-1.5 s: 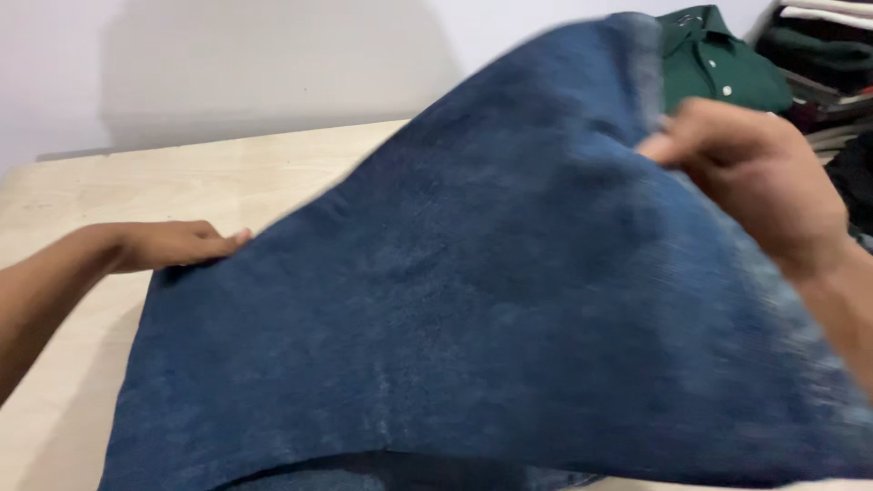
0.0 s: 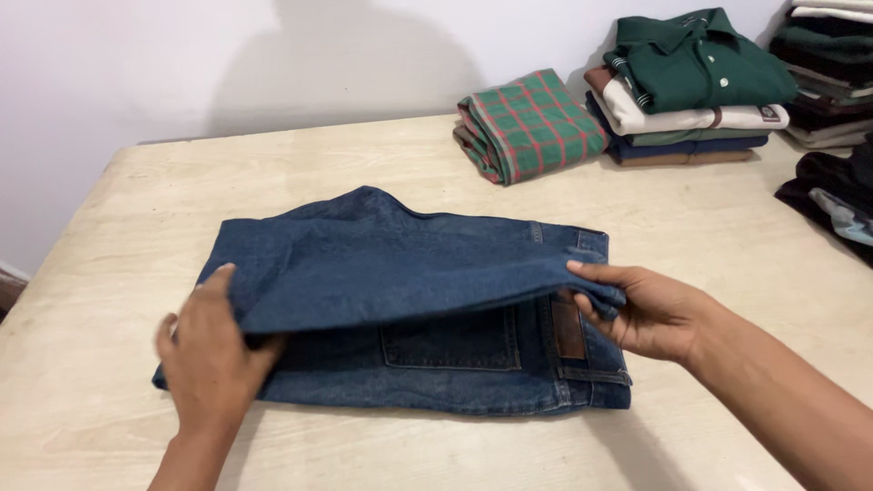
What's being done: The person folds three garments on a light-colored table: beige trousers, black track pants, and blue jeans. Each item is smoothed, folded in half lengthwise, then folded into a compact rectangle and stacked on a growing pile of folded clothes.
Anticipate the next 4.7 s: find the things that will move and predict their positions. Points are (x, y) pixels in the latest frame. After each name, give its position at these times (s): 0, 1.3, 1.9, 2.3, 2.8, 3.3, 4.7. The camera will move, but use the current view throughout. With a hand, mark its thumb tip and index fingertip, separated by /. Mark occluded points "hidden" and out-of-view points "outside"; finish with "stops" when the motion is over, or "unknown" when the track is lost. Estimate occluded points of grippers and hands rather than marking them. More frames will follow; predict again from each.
blue jeans: (402, 307) (403, 305) (404, 318) (411, 334) (511, 329) (502, 326) (511, 319)
left hand: (269, 337)/(232, 273) (181, 385)/(216, 307) (237, 273)/(203, 278) (240, 314)/(203, 340) (427, 294)/(414, 276) (364, 279)/(341, 304) (458, 267)/(469, 240)
right hand: (571, 267)/(571, 284) (589, 348)/(620, 345) (573, 309)/(625, 316) (586, 289)/(616, 288) (522, 286)/(545, 250) (504, 300)/(530, 260) (510, 250)/(524, 210)

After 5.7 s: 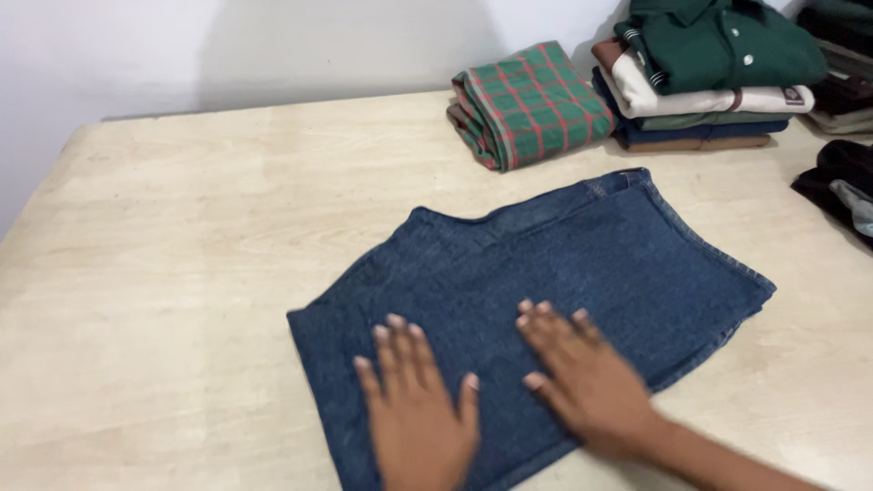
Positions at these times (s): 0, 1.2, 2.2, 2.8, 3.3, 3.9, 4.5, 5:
blue jeans: (511, 321) (534, 316) (534, 327) (530, 343) (584, 333) (600, 328) (587, 346) (637, 367)
left hand: (473, 376)/(409, 329) (362, 394)/(361, 419) (341, 371)/(346, 387) (346, 384)/(351, 389) (539, 216)/(534, 221) (649, 208)/(636, 221) (597, 305)/(567, 237) (629, 338)/(614, 275)
right hand: (530, 373)/(530, 313) (609, 258)/(590, 221) (506, 284)/(500, 246) (596, 365)/(557, 340) (559, 359)/(520, 366) (592, 401)/(548, 410) (678, 369)/(608, 401) (756, 300)/(737, 252)

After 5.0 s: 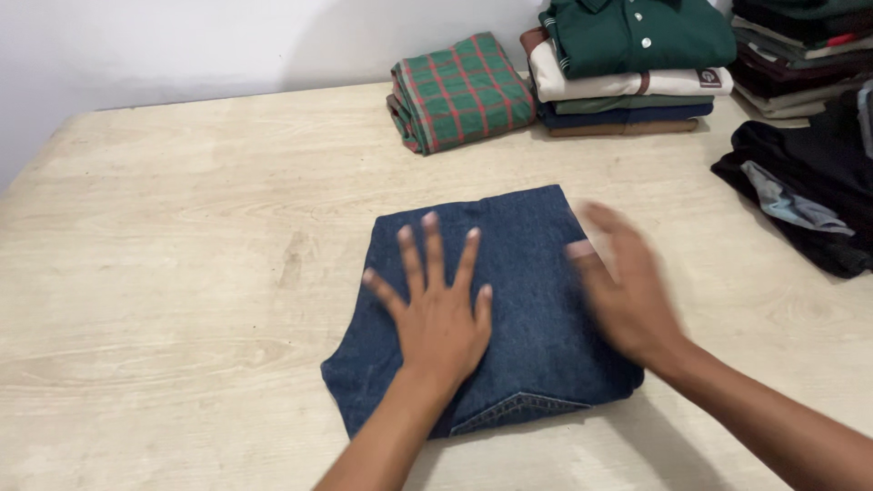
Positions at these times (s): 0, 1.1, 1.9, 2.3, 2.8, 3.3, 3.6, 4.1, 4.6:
blue jeans: (491, 314) (475, 321) (475, 321) (570, 348) outside outside outside outside outside
small black garment with gray patch: (794, 198) (794, 198) (794, 198) (794, 198) (794, 198) (794, 198) (794, 198) (786, 206) (742, 234)
left hand: (487, 287)/(470, 229) (437, 343)/(401, 297) (503, 358)/(462, 297) (496, 320)/(457, 336) (816, 220)/(751, 220) outside outside (830, 211)/(792, 139) (780, 260)/(723, 183)
right hand: (581, 248)/(588, 209) (527, 311)/(566, 266) (604, 333)/(674, 300) (632, 335)/(662, 355) outside outside outside outside outside

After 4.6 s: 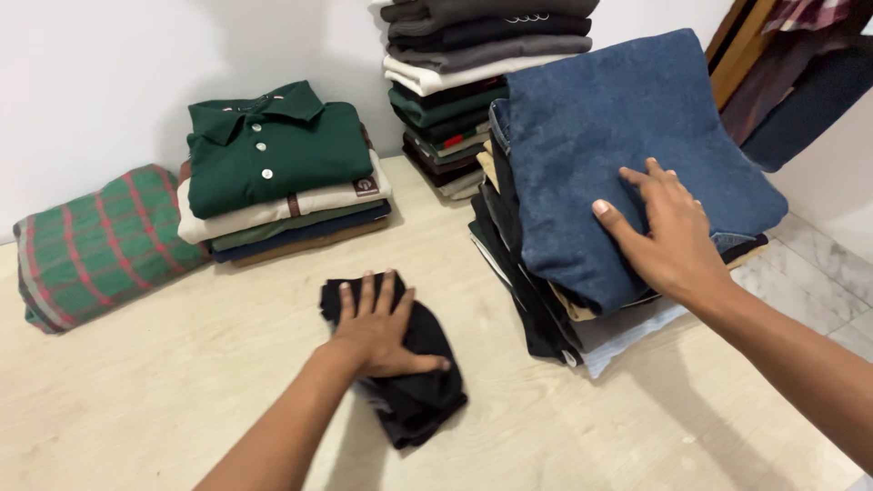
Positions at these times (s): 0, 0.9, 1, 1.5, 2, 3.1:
small black garment with gray patch: (396, 361) (353, 342) (353, 342) hidden hidden hidden
bunch of folded shirts with red jersey on top: (488, 16) (488, 16) (488, 16) (488, 16) outside outside
left hand: (444, 371)/(407, 287) (562, 138)/(489, 174) (524, 104)/(465, 141) (391, 48)/(408, 74) (370, 18)/(399, 79) outside
right hand: (599, 207)/(624, 172) (693, 92)/(737, 86) (690, 51)/(722, 45) (572, 8)/(560, 50) (599, 21)/(561, 47) outside

